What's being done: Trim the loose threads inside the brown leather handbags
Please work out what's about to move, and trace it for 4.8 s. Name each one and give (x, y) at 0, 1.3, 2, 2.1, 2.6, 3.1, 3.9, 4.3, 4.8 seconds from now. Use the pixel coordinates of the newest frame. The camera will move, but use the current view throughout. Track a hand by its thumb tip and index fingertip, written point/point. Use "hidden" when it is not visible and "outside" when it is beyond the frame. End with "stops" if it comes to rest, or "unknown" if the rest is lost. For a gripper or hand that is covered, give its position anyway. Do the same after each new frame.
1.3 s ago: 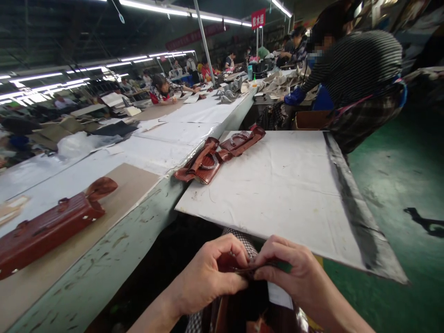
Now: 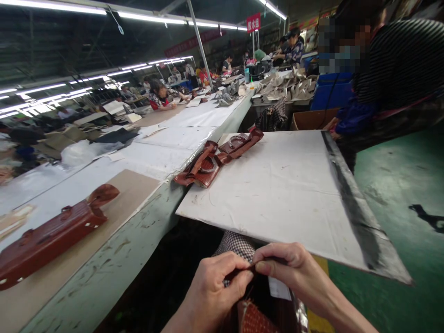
brown crocodile-pattern leather handbag with white label: (260, 303) (242, 307) (245, 303) (246, 302) (246, 300) (248, 293) (255, 290) (255, 291) (254, 302)
left hand: (250, 271)/(255, 279) (220, 284)/(231, 279) (218, 278)/(227, 284) (219, 280)/(230, 285) (219, 280)/(230, 287) (226, 278)/(225, 272) (241, 266)/(243, 269) (243, 267)/(240, 262) (244, 262)/(242, 273)
right hand: (255, 267)/(253, 272) (246, 269)/(239, 267) (247, 266)/(239, 265) (248, 264)/(240, 264) (245, 258)/(240, 264) (250, 249)/(246, 253) (251, 253)/(250, 261) (251, 251)/(250, 258) (247, 257)/(245, 262)

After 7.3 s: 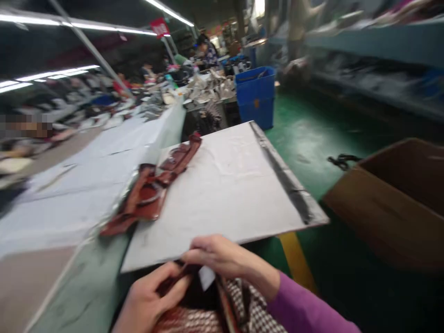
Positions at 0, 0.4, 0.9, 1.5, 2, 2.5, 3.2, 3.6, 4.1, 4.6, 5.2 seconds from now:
brown crocodile-pattern leather handbag with white label: (200, 303) (189, 323) (186, 313) (189, 315) outside outside outside outside outside outside outside
left hand: (192, 278)/(185, 290) (178, 301)/(173, 301) (174, 295)/(180, 293) (179, 296)/(184, 291) outside/(185, 325) outside outside outside outside outside outside
right hand: (182, 263)/(191, 270) (166, 271)/(174, 285) (192, 237)/(183, 268) (192, 278)/(186, 276) (202, 298)/(196, 289) outside/(199, 317) outside outside outside outside outside

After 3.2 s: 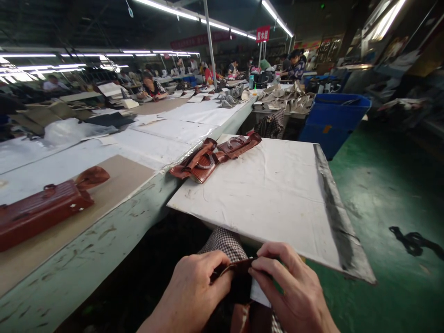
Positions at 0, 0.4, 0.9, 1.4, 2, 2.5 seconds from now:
brown crocodile-pattern leather handbag with white label: (243, 301) (245, 302) (249, 307) (246, 304) (247, 307) (253, 312)
left hand: (233, 268)/(235, 280) (233, 271)/(239, 280) (236, 274)/(240, 287) (237, 271)/(243, 276) (236, 271)/(243, 277) (239, 276)/(246, 282)
right hand: (260, 269)/(253, 270) (261, 267)/(249, 269) (263, 268)/(257, 279) (262, 267)/(254, 277) (267, 273)/(258, 287) (273, 278)/(265, 290)

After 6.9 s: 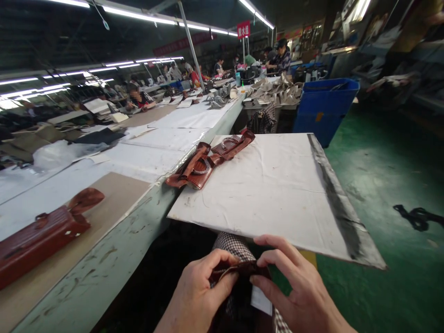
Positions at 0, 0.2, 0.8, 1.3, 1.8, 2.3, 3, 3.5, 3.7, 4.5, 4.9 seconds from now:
brown crocodile-pattern leather handbag with white label: (244, 302) (244, 294) (251, 291) (250, 295) (249, 288) (255, 286) (253, 302) (256, 304) (258, 305) (258, 298) (258, 305)
left hand: (241, 271)/(246, 268) (243, 263)/(248, 260) (248, 268)/(248, 269) (245, 265)/(256, 271) (243, 260)/(251, 262) (251, 256)/(254, 266) (252, 266)/(259, 276) (260, 276)/(258, 279) (261, 270)/(257, 279) (258, 265)/(262, 278) (260, 267)/(256, 283)
right hand: (260, 273)/(261, 270) (257, 264)/(257, 261) (258, 264)/(257, 256) (262, 266)/(259, 258) (264, 265)/(251, 255) (288, 247)/(270, 244) (262, 266)/(252, 266) (262, 266)/(250, 266) (262, 266)/(251, 268) (266, 272)/(257, 256) (268, 269)/(255, 263)

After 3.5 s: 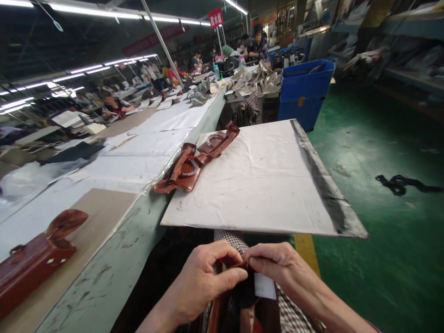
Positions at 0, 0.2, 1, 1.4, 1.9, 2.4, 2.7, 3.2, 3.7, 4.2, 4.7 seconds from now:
brown crocodile-pattern leather handbag with white label: (243, 301) (245, 302) (245, 294) (245, 301) (244, 300) (243, 297) (243, 287) (243, 269) (241, 275) (242, 284) (242, 300)
left hand: (245, 273)/(244, 275) (247, 267)/(244, 276) (243, 262)/(248, 274) (245, 264)/(243, 280) (241, 266)/(245, 279) (243, 261)/(242, 281) (242, 257)/(252, 264) (234, 241)/(244, 245) (242, 250)/(241, 257) (232, 265)/(243, 251) (226, 271)/(231, 269)
right hand: (247, 262)/(236, 264) (247, 262)/(238, 266) (252, 267)/(243, 253) (253, 264)/(240, 260) (254, 262)/(241, 260) (251, 259)/(243, 259) (254, 269)/(249, 258) (253, 242)/(245, 246) (250, 245)/(246, 255) (253, 249)/(248, 256) (251, 257)/(246, 257)

